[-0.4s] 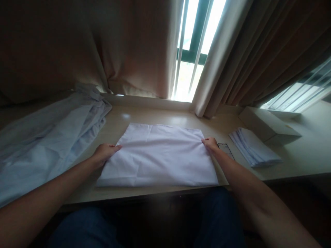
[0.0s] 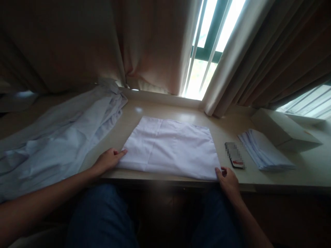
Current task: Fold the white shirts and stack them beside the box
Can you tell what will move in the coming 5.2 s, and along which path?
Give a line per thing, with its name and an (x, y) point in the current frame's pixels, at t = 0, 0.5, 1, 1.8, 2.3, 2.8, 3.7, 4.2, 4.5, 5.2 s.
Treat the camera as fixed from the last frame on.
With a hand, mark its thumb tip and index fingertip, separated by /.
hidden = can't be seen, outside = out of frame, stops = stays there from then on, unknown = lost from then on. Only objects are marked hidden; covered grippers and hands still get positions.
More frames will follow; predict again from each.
left hand: (126, 152)/(119, 157) (126, 164)/(121, 161) (151, 166)/(153, 157) (164, 170)/(162, 156) (163, 170)/(162, 156) (151, 169)/(145, 153) (147, 166)/(138, 152) (147, 166)/(139, 152) (147, 166)/(140, 152) (163, 151)/(161, 141)
right hand: (217, 167)/(220, 168) (222, 163)/(222, 166) (177, 175)/(176, 162) (193, 187)/(201, 168) (206, 185)/(220, 171) unknown

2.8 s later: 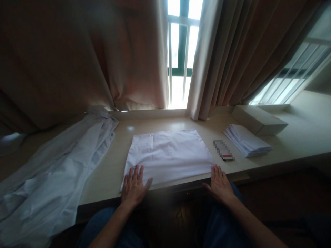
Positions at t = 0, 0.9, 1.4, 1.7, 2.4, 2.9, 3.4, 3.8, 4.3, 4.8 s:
left hand: (151, 179)/(143, 166) (147, 178)/(137, 167) (147, 178)/(138, 166) (147, 178)/(139, 166) (160, 161)/(157, 152) (140, 169)/(132, 160) (136, 171)/(130, 162) stops

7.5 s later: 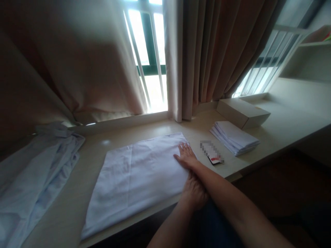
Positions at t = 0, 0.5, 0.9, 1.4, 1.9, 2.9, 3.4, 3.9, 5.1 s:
white shirt: (142, 176) (142, 176) (142, 176) (142, 176) (148, 174) stops
left hand: (211, 188)/(213, 171) (211, 189)/(212, 172) (210, 190)/(211, 173) (201, 198)/(205, 187) (104, 178)/(99, 185) (91, 199)/(89, 203) (87, 226)/(88, 230) (90, 221)/(85, 228) (151, 191)/(148, 174)
right hand: (175, 155)/(180, 145) (173, 144)/(181, 137) (173, 138)/(180, 132) (176, 161)/(181, 150) (181, 173)/(183, 162) (181, 173)/(184, 163) (181, 173)/(184, 163) (181, 173)/(184, 163) (138, 154)/(143, 145)

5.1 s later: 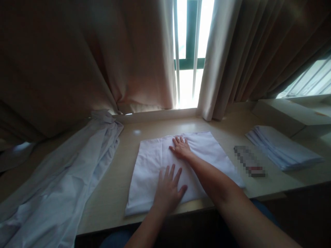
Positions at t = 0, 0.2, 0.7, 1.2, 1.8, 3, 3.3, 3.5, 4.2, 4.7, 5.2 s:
right hand: (170, 147)/(174, 139) (170, 142)/(174, 136) (204, 154)/(206, 147) (223, 180)/(225, 169) (219, 193)/(219, 175) (211, 184)/(211, 168) (214, 181)/(215, 167) unknown

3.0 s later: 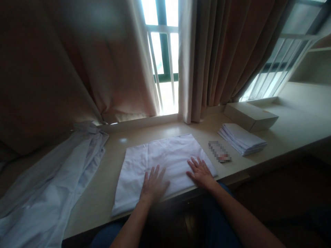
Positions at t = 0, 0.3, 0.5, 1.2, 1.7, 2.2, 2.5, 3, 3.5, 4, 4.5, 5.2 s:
white shirt: (161, 169) (161, 169) (161, 169) (161, 169) (161, 169) (161, 169) (162, 170) (163, 174) (163, 177) stops
left hand: (168, 182)/(165, 169) (167, 182)/(164, 169) (168, 182)/(164, 169) (130, 185)/(120, 178) (129, 186)/(120, 178) (162, 163)/(163, 155) (144, 161)/(143, 155) (135, 167)/(134, 159) (132, 174)/(131, 165) (154, 161)/(153, 153) (133, 162)/(131, 156) (121, 228)/(122, 201)

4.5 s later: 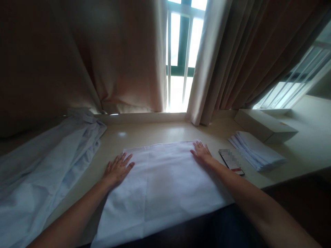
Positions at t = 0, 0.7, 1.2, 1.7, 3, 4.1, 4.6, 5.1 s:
white shirt: (163, 186) (165, 186) (166, 187) (164, 191) (165, 195) (167, 193) (160, 182) (156, 184)
left hand: (132, 163)/(131, 155) outside/(115, 215) outside/(117, 210) outside/(111, 218) outside/(106, 223) (93, 247)/(104, 228) (55, 197)/(62, 181) unknown
right hand: (191, 152)/(193, 144) (221, 209)/(218, 185) (229, 211)/(217, 190) (232, 213)/(219, 190) (239, 214)/(224, 194) (240, 211)/(226, 197) (256, 170)/(247, 167) (253, 132)/(246, 131)

